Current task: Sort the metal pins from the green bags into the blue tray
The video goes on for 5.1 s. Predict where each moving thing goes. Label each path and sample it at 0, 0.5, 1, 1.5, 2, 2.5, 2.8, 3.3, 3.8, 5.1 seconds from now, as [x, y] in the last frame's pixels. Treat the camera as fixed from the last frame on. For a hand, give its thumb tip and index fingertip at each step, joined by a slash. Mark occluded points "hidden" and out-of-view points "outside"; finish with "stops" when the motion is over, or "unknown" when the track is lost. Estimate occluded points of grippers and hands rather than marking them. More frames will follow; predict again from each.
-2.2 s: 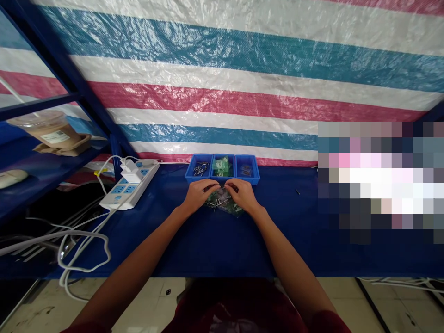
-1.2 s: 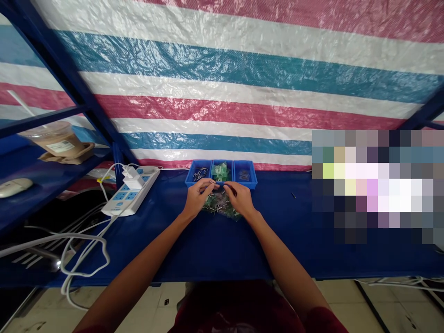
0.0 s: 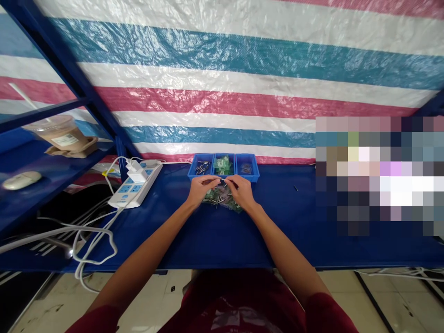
small bunch of metal pins: [221, 179] [219, 179] [220, 181] [197, 167] hidden hidden hidden hidden hidden hidden
left hand: [221, 180]/[220, 180] [219, 181]/[221, 178] [219, 181]/[221, 179] [196, 163]/[197, 162] [211, 188]/[215, 190] [215, 186]/[217, 188] [217, 183]/[220, 182] [215, 179]/[217, 178] [216, 178]/[218, 172] [219, 182]/[221, 175]

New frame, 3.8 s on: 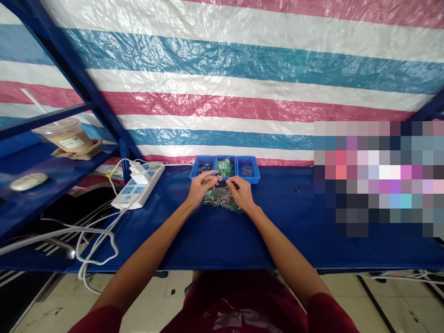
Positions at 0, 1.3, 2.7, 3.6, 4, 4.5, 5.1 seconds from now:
small bunch of metal pins: [219, 179] [221, 184] [220, 184] [220, 183] [220, 183] [201, 166] hidden
left hand: [218, 179]/[220, 173] [221, 183]/[223, 177] [220, 181]/[222, 176] [221, 183]/[222, 177] [220, 182]/[222, 177] [201, 160]/[203, 167] [214, 189]/[215, 190]
right hand: [227, 181]/[225, 185] [222, 186]/[223, 187] [221, 187]/[220, 189] [230, 180]/[225, 180] [223, 185]/[221, 188] [228, 182]/[225, 181] [228, 183]/[224, 184]

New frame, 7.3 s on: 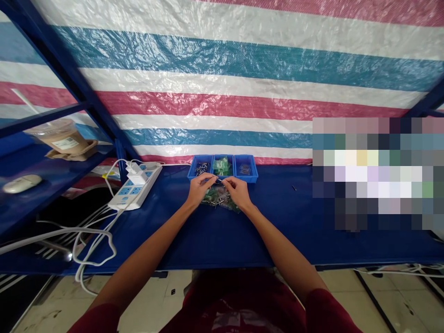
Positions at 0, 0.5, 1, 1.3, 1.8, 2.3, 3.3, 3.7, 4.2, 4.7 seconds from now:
small green plastic bag: hidden hidden hidden hidden hidden hidden [208, 192] [210, 191] [216, 181] [218, 185]
small bunch of metal pins: [219, 179] [216, 180] [215, 184] [214, 183] [218, 181] [218, 182] [203, 167] hidden hidden hidden
left hand: [216, 178]/[216, 180] [215, 181]/[218, 181] [215, 179]/[216, 178] [216, 179]/[216, 177] [216, 180]/[217, 181] [216, 181]/[215, 185] [202, 167]/[205, 167] [213, 194]/[209, 189] [210, 178]/[211, 179] [218, 184]/[216, 184]
right hand: [223, 181]/[222, 186] [229, 177]/[225, 181] [219, 186]/[218, 188] [221, 184]/[219, 187] [220, 183]/[220, 188] [222, 183]/[220, 182] [226, 180]/[223, 185] [226, 180]/[224, 185] [221, 182]/[222, 175] [221, 183]/[226, 190]

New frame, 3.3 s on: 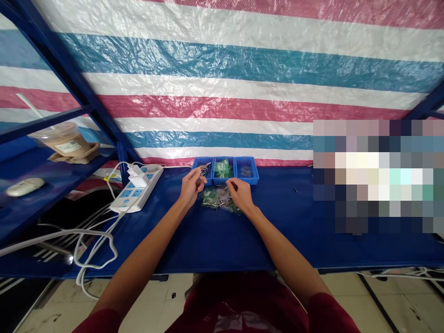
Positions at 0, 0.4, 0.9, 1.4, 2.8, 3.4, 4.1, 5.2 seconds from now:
small green plastic bag: [210, 193] [211, 193] [217, 183] [219, 187] [216, 186] [218, 184] stops
left hand: [203, 169]/[206, 168] [214, 195]/[210, 190] [211, 180]/[212, 181] [219, 186]/[217, 185] [215, 180]/[214, 178] [216, 182]/[213, 175] [217, 183]/[215, 173] [218, 183]/[218, 183]
right hand: [227, 182]/[225, 186] [227, 182]/[225, 187] [223, 184]/[223, 177] [222, 184]/[227, 191] [222, 188]/[217, 185] [228, 185]/[218, 179] [228, 185]/[221, 175] [225, 183]/[224, 183]

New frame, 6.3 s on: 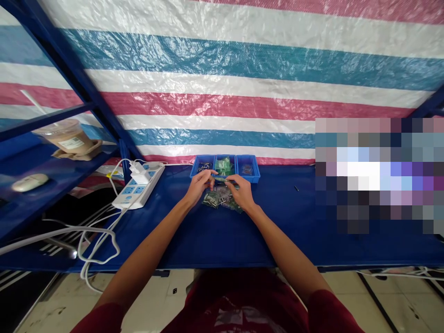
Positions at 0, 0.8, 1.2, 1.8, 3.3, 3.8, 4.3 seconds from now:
small green plastic bag: [212, 199] [212, 199] [212, 199] [212, 199] [218, 182] [220, 179] [222, 182]
left hand: [212, 173]/[216, 174] [210, 174]/[210, 179] [215, 176]/[219, 173] [223, 170]/[225, 168] [216, 179]/[212, 181] [219, 181]/[216, 184] [221, 182]/[221, 182]
right hand: [227, 182]/[224, 182] [236, 174]/[235, 170] [227, 182]/[225, 174] [237, 175]/[232, 174] [223, 183]/[224, 181] [227, 180]/[223, 183] [226, 181]/[224, 184]

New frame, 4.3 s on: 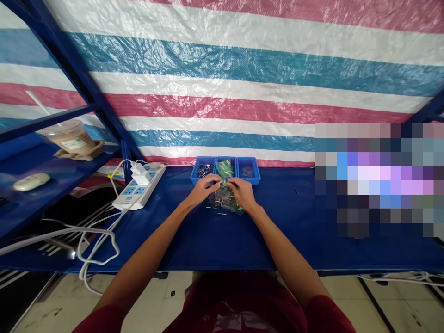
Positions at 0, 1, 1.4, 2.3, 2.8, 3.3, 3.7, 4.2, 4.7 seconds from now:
small green plastic bag: [223, 184] [222, 179] [223, 180] [222, 182] [222, 184] [221, 172] [226, 169] stops
left hand: [222, 184]/[222, 184] [222, 183]/[219, 174] [222, 185]/[221, 175] [218, 180]/[220, 176] [218, 178]/[219, 178] [220, 172]/[219, 170] [225, 172]/[226, 170] [223, 173]/[228, 167] [223, 170]/[227, 165]
right hand: [227, 183]/[225, 186] [228, 184]/[221, 179] [228, 181]/[226, 175] [227, 184]/[224, 183] [227, 184]/[223, 183] [244, 173]/[238, 176] [244, 174]/[238, 176] [241, 175]/[235, 178] [224, 197]/[226, 200]

